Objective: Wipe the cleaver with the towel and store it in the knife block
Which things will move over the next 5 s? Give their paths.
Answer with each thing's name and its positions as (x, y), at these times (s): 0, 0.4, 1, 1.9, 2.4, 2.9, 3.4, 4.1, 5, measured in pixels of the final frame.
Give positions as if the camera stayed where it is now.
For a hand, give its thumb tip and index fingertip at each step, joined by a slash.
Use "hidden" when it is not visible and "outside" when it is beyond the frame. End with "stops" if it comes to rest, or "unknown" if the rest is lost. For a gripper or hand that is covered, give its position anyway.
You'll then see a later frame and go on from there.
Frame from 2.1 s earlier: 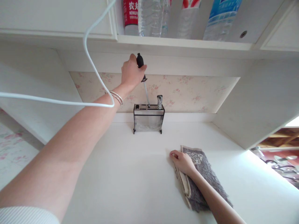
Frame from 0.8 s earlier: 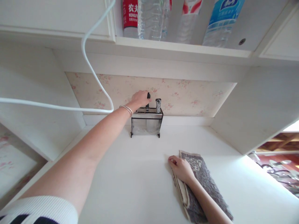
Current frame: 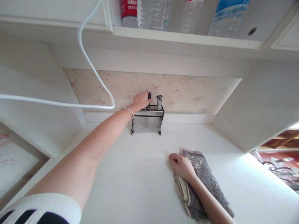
black-handled sharpening steel: (149, 101) (196, 108) stops
metal knife block with black frame: (147, 121) (148, 120) (148, 120) (182, 124) (190, 126) (187, 128) stops
left hand: (152, 100)/(149, 96) (137, 106)/(137, 105) (135, 118)/(136, 113) unknown
right hand: (172, 158)/(169, 159) (170, 158)/(168, 157) (158, 114)/(162, 109) (200, 124)/(197, 114) (210, 128)/(205, 120) unknown

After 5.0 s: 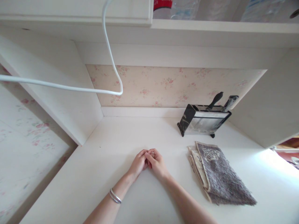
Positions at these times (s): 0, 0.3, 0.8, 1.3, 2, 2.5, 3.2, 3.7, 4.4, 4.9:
black-handled sharpening steel: (215, 101) (215, 101) (215, 101) (215, 101) (215, 101) (215, 101) (215, 101) (215, 101) (215, 101) (159, 93)
metal knife block with black frame: (203, 121) (203, 121) (203, 121) (203, 121) (204, 121) (205, 120) (181, 109) (171, 112) (157, 115) (157, 115)
left hand: (151, 153)/(151, 156) (150, 153)/(151, 156) (150, 154)/(152, 156) (150, 153)/(152, 155) (186, 134)/(185, 128) (202, 125)/(191, 115) unknown
right hand: (146, 152)/(148, 156) (146, 152)/(148, 156) (146, 152)/(147, 155) (146, 152)/(147, 156) (233, 123)/(237, 123) (231, 112)/(223, 115) (195, 108)/(196, 104) unknown

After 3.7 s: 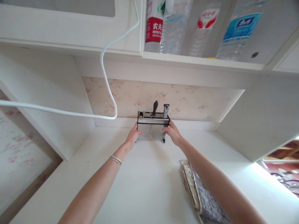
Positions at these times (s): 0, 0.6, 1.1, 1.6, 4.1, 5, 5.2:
black-handled sharpening steel: (155, 108) (155, 108) (153, 106) (154, 100) (67, 200) stops
cleaver with mottled handle: (166, 111) (166, 111) (166, 111) (166, 111) hidden (100, 187) (97, 188)
metal knife block with black frame: (163, 124) (150, 127) stops

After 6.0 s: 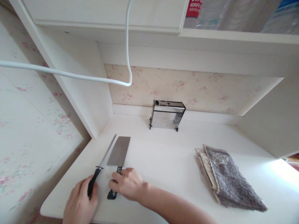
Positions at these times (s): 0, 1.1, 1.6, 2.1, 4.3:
gray and beige patterned towel: (228, 179) (228, 174) (197, 160) (142, 162) (143, 167)
right hand: (114, 184)/(115, 184) (221, 189)/(216, 170) (192, 170)/(188, 161) (134, 194)/(133, 175) (149, 132)/(150, 125)

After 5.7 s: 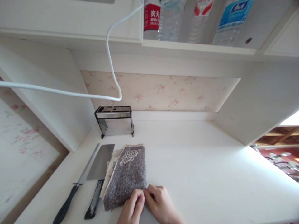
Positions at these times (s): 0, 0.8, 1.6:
left hand: (143, 196)/(146, 202) (111, 176)/(111, 171) (98, 116)/(103, 115)
right hand: (144, 190)/(150, 202) (145, 167)/(145, 166) (122, 120)/(126, 112)

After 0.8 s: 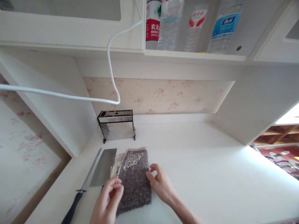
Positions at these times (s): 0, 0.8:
left hand: (116, 179)/(116, 175) (101, 120)/(106, 120)
right hand: (148, 171)/(149, 170) (125, 124)/(128, 116)

